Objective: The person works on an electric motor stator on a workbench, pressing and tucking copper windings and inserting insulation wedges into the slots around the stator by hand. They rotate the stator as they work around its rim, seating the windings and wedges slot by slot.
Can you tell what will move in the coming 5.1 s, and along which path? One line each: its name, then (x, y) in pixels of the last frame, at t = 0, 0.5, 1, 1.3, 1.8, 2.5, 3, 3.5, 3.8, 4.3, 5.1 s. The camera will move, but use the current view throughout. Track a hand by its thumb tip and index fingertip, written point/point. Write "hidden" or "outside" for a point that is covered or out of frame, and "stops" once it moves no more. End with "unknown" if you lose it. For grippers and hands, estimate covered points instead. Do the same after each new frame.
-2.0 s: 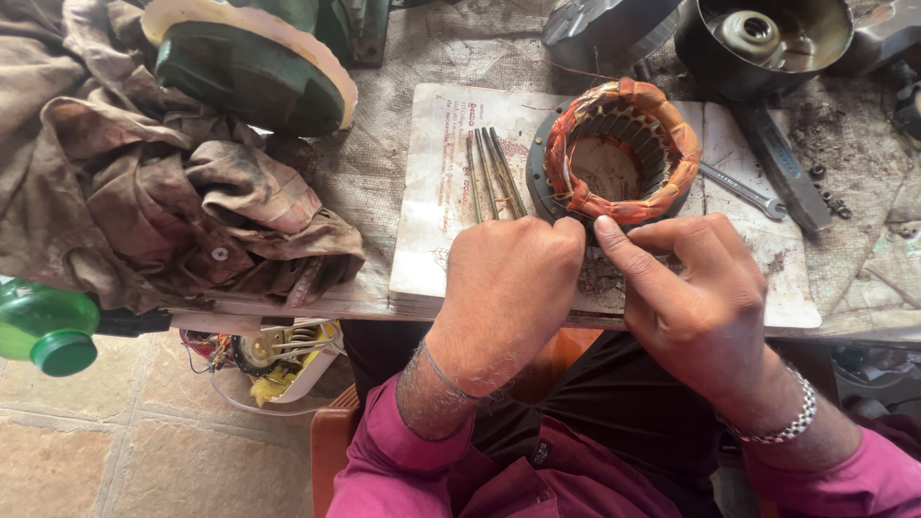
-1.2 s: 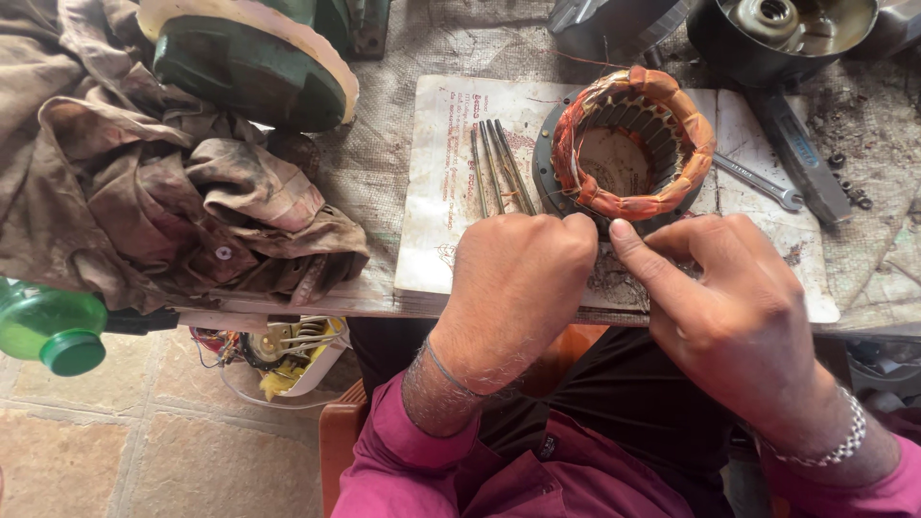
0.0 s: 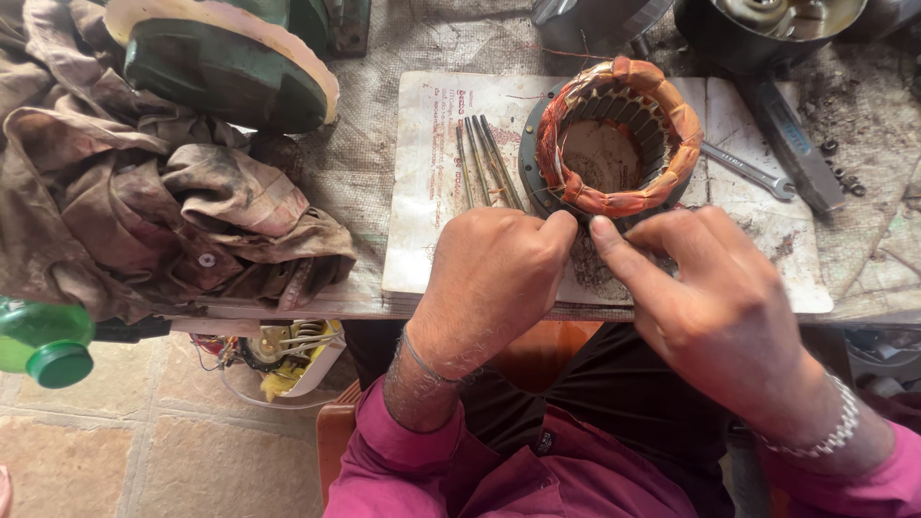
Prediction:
right hand: (645, 275)/(596, 223) (648, 280)/(601, 224) (655, 281)/(604, 232) (656, 282)/(601, 230) (640, 283)/(594, 228) (638, 280)/(592, 229) (627, 277)/(582, 220) (630, 276)/(585, 223) (635, 281)/(589, 225) (632, 287)/(590, 225) (636, 273)/(600, 234)

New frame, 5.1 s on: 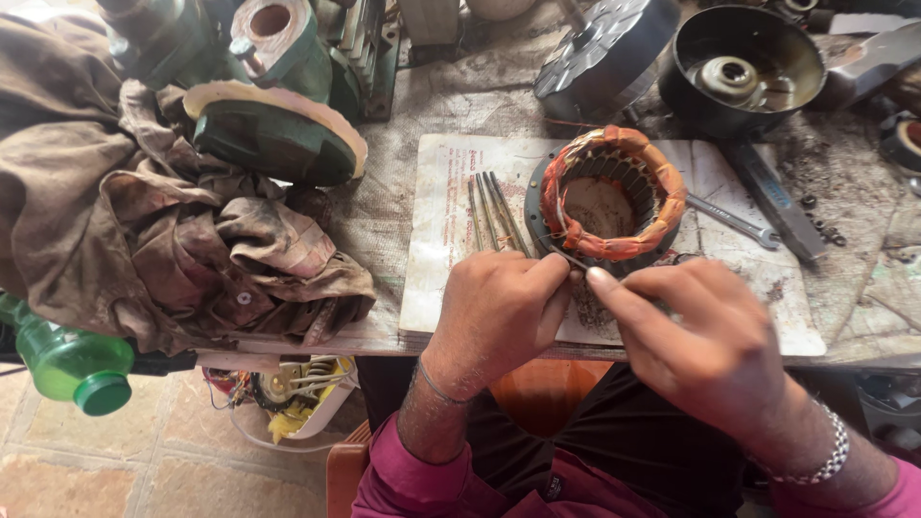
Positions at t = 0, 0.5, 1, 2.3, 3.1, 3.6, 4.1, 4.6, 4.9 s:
small hacksaw blade: hidden (635, 241) (628, 237) (624, 228) (626, 239) (612, 237) (625, 242) (631, 240) (623, 241)
small loop of binding thread: hidden (569, 266) hidden hidden hidden hidden hidden (440, 202) (440, 202)
left hand: (571, 285)/(548, 290) (570, 286)/(546, 293) (569, 266)/(567, 249) (598, 307)/(579, 302) (550, 255)/(525, 269) (494, 206)/(475, 191) (505, 217)/(494, 215) (562, 270)/(549, 221) (569, 250)/(571, 218)
right hand: (639, 314)/(603, 277) (649, 259)/(652, 237) (645, 259)/(648, 235) (643, 255)/(643, 230) (638, 254)/(646, 236) (626, 259)/(633, 238) (637, 260)/(647, 241) stops

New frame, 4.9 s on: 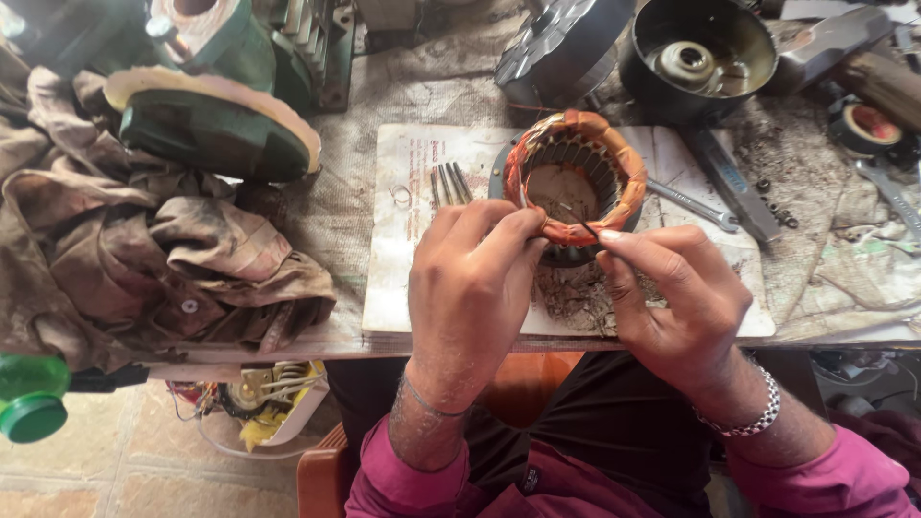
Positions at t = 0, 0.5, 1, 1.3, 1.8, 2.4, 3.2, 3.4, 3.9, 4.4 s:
small hacksaw blade: (590, 230) (585, 230) (610, 218) (625, 211) (651, 198) (586, 158) (625, 138) (647, 130) (670, 199) hidden
left hand: (537, 241)/(537, 209) (533, 246)/(537, 217) (538, 244)/(543, 207) (528, 245)/(551, 215) (543, 229)/(554, 210) (555, 221)/(548, 207) (527, 275)/(516, 268) (454, 260)/(444, 259) (532, 251)/(552, 200) (544, 251)/(565, 203)
right hand: (603, 250)/(613, 231) (598, 253)/(608, 234) (613, 251)/(619, 236) (623, 248)/(613, 232) (628, 245)/(622, 222) (573, 220)/(575, 198) (608, 194)/(603, 175) (628, 192)/(622, 174) (628, 251)/(640, 190) (606, 250)/(610, 216)

